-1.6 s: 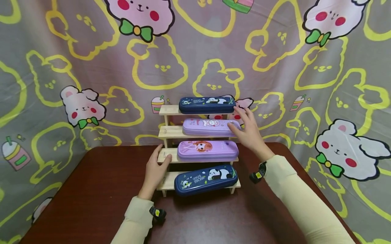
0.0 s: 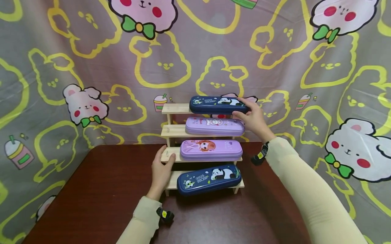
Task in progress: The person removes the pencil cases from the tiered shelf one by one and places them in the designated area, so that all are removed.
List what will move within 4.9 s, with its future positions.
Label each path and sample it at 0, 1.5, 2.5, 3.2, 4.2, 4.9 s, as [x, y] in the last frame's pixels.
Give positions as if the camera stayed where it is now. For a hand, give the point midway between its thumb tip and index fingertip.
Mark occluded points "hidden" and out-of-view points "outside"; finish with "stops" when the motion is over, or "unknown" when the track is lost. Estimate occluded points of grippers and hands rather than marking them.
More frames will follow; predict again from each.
dark blue panda pencil case: [219, 104] [268, 116] [277, 144] [271, 154] [272, 154] [274, 159]
right hand: [236, 104] [289, 119] [297, 149] [288, 156] [283, 149] [265, 141]

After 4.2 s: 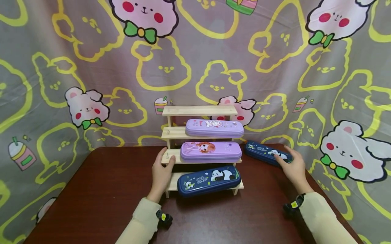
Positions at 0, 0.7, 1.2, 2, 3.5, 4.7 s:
lavender bunny pencil case: [215, 128] [215, 128] [215, 128] [215, 128] [235, 135] [274, 148]
right hand: [282, 150] [264, 143] [250, 134] [232, 128] [255, 136] [295, 156]

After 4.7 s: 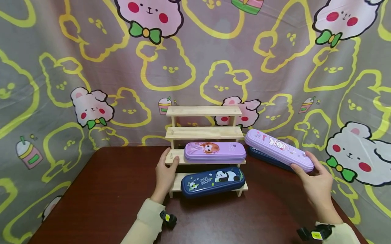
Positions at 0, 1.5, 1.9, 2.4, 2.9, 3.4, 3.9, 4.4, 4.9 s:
lavender bunny pencil case: [279, 150] [275, 171] [276, 171] [277, 178] stops
right hand: [301, 158] [294, 176] [295, 167] [273, 159] [253, 154] [240, 151] [229, 148] [229, 152] [236, 154]

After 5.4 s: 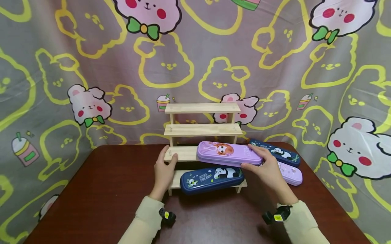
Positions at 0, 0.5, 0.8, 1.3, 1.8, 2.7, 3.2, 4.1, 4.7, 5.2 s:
purple cartoon girl pencil case: [230, 154] [248, 155] [264, 151] [282, 160] [282, 170] [274, 179] stops
right hand: [245, 153] [266, 156] [283, 155] [302, 165] [301, 176] [289, 185] [283, 181] [244, 177] [221, 179] [215, 178]

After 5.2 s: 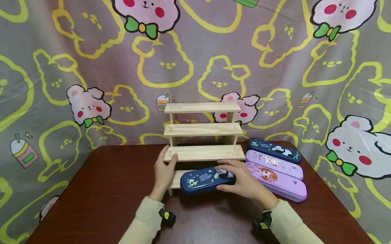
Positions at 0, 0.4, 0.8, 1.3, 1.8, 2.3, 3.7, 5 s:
dark blue panda pencil case: [213, 179] [213, 179] [213, 180] [218, 182] [225, 182] [238, 182] [288, 201] [280, 201]
right hand: [216, 179] [213, 179] [214, 182] [219, 185] [228, 184] [241, 186] [295, 206] [284, 208]

